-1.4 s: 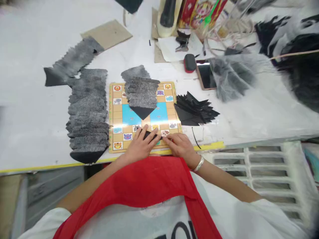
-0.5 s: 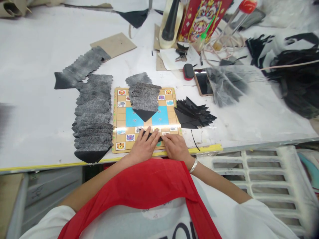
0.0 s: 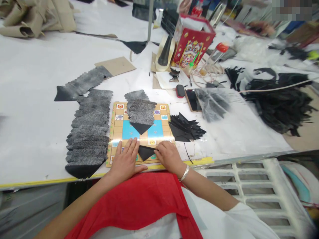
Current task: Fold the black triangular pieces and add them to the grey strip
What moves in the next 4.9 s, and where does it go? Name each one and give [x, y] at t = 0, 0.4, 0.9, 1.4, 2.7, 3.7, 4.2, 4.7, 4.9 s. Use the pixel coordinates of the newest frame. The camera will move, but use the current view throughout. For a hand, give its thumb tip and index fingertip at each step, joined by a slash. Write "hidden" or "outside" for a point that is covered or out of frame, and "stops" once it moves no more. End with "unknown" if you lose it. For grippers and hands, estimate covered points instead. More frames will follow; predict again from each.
black triangular piece: [146, 152] [176, 130] hidden hidden hidden hidden hidden hidden hidden
black triangular piece: [141, 127] [141, 127] [137, 125] [152, 118] [141, 149] [140, 148] [145, 149] [147, 150] [149, 150]
left hand: [146, 163]/[140, 142] [149, 155]/[144, 139] [139, 144]/[140, 143] [144, 136]/[142, 128] [139, 155]/[138, 146] [141, 151]/[134, 136] [145, 156]/[142, 141] [148, 163]/[144, 143] [150, 165]/[147, 144]
right hand: [155, 151]/[157, 151] [185, 133]/[184, 134] [142, 129]/[143, 131] [157, 116]/[156, 121] [143, 146]/[140, 143] [142, 148]/[140, 143] [154, 152]/[149, 147] [157, 152]/[152, 147] [157, 153]/[153, 148]

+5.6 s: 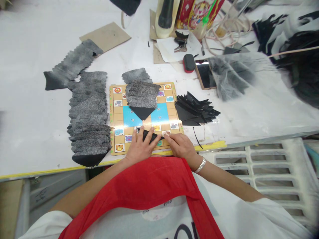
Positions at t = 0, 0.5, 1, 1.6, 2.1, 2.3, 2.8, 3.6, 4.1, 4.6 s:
black triangular piece: [151, 137] [150, 136] [149, 136] [148, 136] [181, 119] [156, 116] [156, 127] hidden hidden hidden
black triangular piece: [143, 112] [143, 112] [143, 112] [143, 112] [143, 112] [143, 112] [143, 112] [138, 110] [168, 88] [146, 133]
left hand: [158, 152]/[161, 135] [160, 155]/[161, 135] [158, 154]/[159, 135] [153, 149]/[159, 135] [148, 139]/[141, 126] [142, 125]/[141, 120] [143, 128]/[145, 123] [136, 124]/[139, 122] [145, 117]/[143, 109] [137, 137]/[140, 130]
right hand: [170, 143]/[163, 135] [167, 142]/[162, 137] [166, 145]/[162, 137] [160, 141]/[160, 139] [192, 115]/[190, 115] [167, 113]/[164, 109] [162, 117]/[162, 115] [141, 113]/[143, 115] [174, 89]/[169, 95] [148, 131]/[150, 131]

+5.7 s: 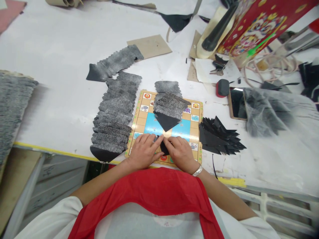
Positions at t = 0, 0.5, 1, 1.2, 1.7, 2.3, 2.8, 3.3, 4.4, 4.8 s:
left hand: [162, 153]/[162, 136] [163, 153]/[160, 137] [161, 151]/[163, 139] [163, 152]/[163, 138] [168, 160]/[167, 140] [173, 167]/[176, 146] [173, 169]/[177, 148] [173, 171]/[179, 149] [177, 172]/[176, 148] [171, 169]/[168, 143]
right hand: [167, 146]/[163, 139] [166, 146]/[163, 140] [168, 147]/[164, 141] [175, 151]/[170, 144] [179, 154]/[174, 147] [183, 159]/[178, 150] [185, 160]/[179, 151] [189, 159]/[182, 151] [182, 152]/[182, 153] [178, 150]/[179, 152]

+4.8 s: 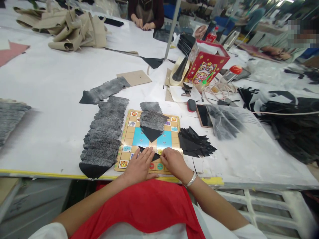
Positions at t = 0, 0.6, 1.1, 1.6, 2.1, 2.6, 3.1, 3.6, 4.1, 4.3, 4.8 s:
black triangular piece: [153, 155] [183, 136] hidden hidden hidden hidden hidden hidden hidden hidden hidden
black triangular piece: [152, 134] [152, 134] [150, 132] [154, 129] [197, 116] [153, 151] stops
left hand: [158, 174]/[154, 151] [149, 145]/[147, 137] [150, 141]/[149, 137] [151, 139]/[150, 135] [152, 134]/[150, 131] [148, 157]/[150, 150] [150, 158]/[150, 149] [150, 156]/[148, 145] [148, 152]/[143, 138] [148, 154]/[148, 143] [153, 159]/[150, 145]
right hand: [162, 156]/[163, 158] [178, 137]/[176, 135] [151, 137]/[154, 134] [160, 126]/[160, 130] [194, 120]/[191, 122] [156, 151]/[157, 152] [153, 148]/[154, 147] [155, 151]/[151, 146] [154, 151]/[150, 146] [152, 150]/[149, 145] [163, 156]/[158, 150]

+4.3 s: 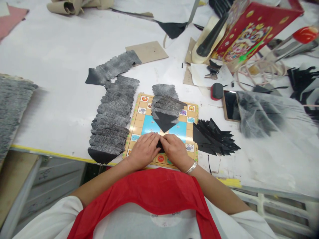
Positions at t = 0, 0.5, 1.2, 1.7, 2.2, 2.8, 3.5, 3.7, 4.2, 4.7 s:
black triangular piece: [161, 145] [163, 145] [165, 146] [165, 144] [165, 144] [165, 146] [162, 143] [162, 144] [170, 148] hidden
left hand: [159, 148]/[160, 136] [163, 153]/[161, 138] [166, 163]/[168, 141] [170, 164]/[172, 144] [169, 167]/[174, 147] [169, 169]/[176, 149] [175, 173]/[175, 142] [177, 171]/[174, 139] [162, 145]/[162, 129] [162, 132]/[163, 128]
right hand: [163, 143]/[159, 138] [175, 151]/[169, 144] [178, 154]/[172, 146] [178, 155]/[173, 147] [181, 158]/[176, 149] [183, 159]/[177, 151] [175, 147]/[172, 144] [171, 145]/[170, 145] [181, 149]/[181, 151] [166, 126]/[166, 124]

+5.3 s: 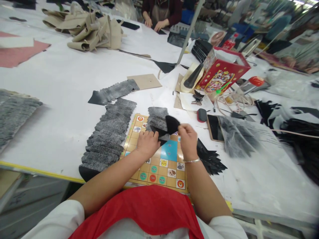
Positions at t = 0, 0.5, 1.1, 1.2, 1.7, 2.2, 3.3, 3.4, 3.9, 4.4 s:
black triangular piece: [172, 124] [155, 161] [152, 163] [152, 164] [151, 164] [146, 164] [145, 164] [146, 166] stops
left hand: [159, 142]/[157, 134] [141, 152]/[144, 149] [149, 171]/[150, 161] [149, 171]/[150, 161] [148, 169]/[149, 160] [141, 161]/[143, 159] [144, 167]/[141, 150] [144, 168]/[145, 153] [148, 173]/[148, 156] [150, 176]/[149, 155]
right hand: [181, 127]/[178, 129] [153, 176]/[157, 174] [153, 160]/[156, 160] [153, 159]/[156, 159] [155, 163]/[151, 157] [150, 164]/[146, 157] [149, 165]/[145, 157] [149, 165]/[145, 157] [158, 172]/[153, 163] [158, 173]/[154, 164]

